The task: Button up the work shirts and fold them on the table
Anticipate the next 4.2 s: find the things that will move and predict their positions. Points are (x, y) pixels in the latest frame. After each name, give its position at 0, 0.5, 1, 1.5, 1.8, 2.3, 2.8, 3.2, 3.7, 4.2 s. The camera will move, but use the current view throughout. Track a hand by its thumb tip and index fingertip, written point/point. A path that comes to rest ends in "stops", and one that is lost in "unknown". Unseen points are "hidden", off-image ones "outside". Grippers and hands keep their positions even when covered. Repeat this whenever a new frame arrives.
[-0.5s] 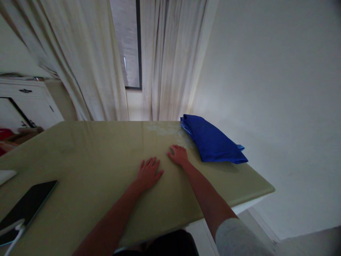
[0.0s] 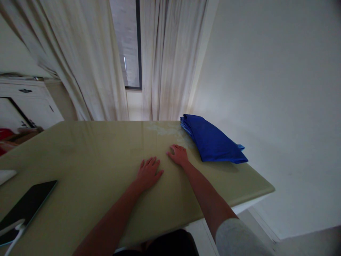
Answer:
left hand: (162, 170)/(159, 161) (161, 170)/(159, 161) (161, 170)/(159, 161) (158, 156)/(161, 153) (159, 159)/(166, 172) (155, 158)/(162, 173) (154, 154)/(159, 159) (160, 159)/(163, 165) stops
right hand: (167, 152)/(170, 147) (167, 152)/(170, 147) (173, 152)/(175, 155) (161, 160)/(168, 168) (139, 184)/(144, 195) (142, 182)/(151, 193) (174, 141)/(166, 146) (199, 139)/(200, 138) (196, 140)/(199, 139) unknown

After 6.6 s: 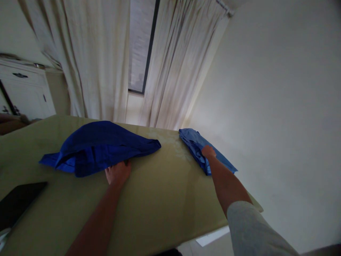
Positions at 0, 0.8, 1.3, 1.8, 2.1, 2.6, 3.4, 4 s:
royal blue work shirt: hidden (208, 152) (208, 152) (208, 152) (207, 153) (186, 154) (100, 156) (100, 156)

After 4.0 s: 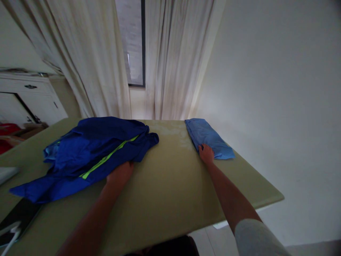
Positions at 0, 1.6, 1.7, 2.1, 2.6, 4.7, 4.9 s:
light blue work shirt: (209, 139) hidden hidden (99, 131) stops
navy work shirt: hidden (201, 136) (201, 136) (201, 136) (203, 133) (191, 167) (184, 147)
left hand: (134, 161)/(130, 161) (130, 158)/(125, 153) (130, 158)/(125, 153) (130, 158)/(126, 152) (130, 158)/(126, 152) (151, 151)/(161, 148) (151, 118)/(151, 110)

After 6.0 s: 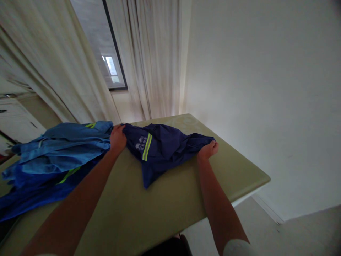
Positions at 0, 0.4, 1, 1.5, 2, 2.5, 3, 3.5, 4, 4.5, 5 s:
navy work shirt: (163, 148) (160, 146) (134, 197) (162, 189) (157, 194) (153, 190) (151, 191) (151, 189) (146, 176) stops
left hand: (124, 134)/(126, 127) (164, 165)/(163, 156) (102, 178)/(103, 180) (141, 173)/(146, 166) (126, 170)/(126, 168) (122, 171)/(123, 163) (109, 163)/(112, 159) (139, 166)/(137, 158) (129, 153)/(130, 147) (113, 158)/(115, 155) (119, 156)/(118, 152)
right hand: (215, 141)/(210, 143) (204, 136)/(202, 143) (183, 139)/(181, 139) (200, 141)/(202, 136) (168, 159)/(168, 150) (169, 159)/(168, 150) (169, 158)/(168, 150) (157, 162)/(164, 149) (154, 149)/(159, 141) (156, 146)/(160, 141) (157, 146)/(160, 141)

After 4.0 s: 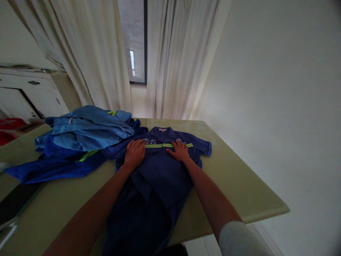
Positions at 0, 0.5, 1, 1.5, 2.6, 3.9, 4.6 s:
navy work shirt: (156, 174) (155, 174) (155, 175) (157, 173) (158, 172) (154, 174) (151, 186)
left hand: (144, 147)/(145, 142) (129, 149)/(130, 146) (134, 148)/(133, 144) (153, 156)/(151, 147) (139, 213)/(147, 187) (111, 217)/(115, 211) (80, 230)/(82, 215)
right hand: (167, 149)/(172, 142) (169, 147)/(172, 142) (170, 147)/(173, 143) (170, 145)/(173, 141) (184, 218)/(190, 188) (171, 202)/(180, 185) (193, 206)/(200, 190)

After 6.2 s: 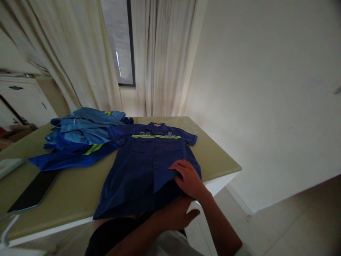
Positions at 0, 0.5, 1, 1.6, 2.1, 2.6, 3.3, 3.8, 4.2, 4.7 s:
navy work shirt: (149, 167) (153, 163) (153, 163) (157, 159) (159, 156) stops
left hand: (198, 214)/(201, 196) (153, 188)/(155, 181) (154, 179)/(156, 178) (154, 147)/(156, 148) (156, 141)/(158, 139) (155, 140)/(159, 139) stops
right hand: (177, 176)/(168, 169) (164, 164)/(165, 154) (159, 149)/(159, 143) (158, 143)/(157, 142) (159, 142)/(158, 142) (159, 140)/(159, 142) (159, 142)/(158, 142) (160, 140)/(158, 142) stops

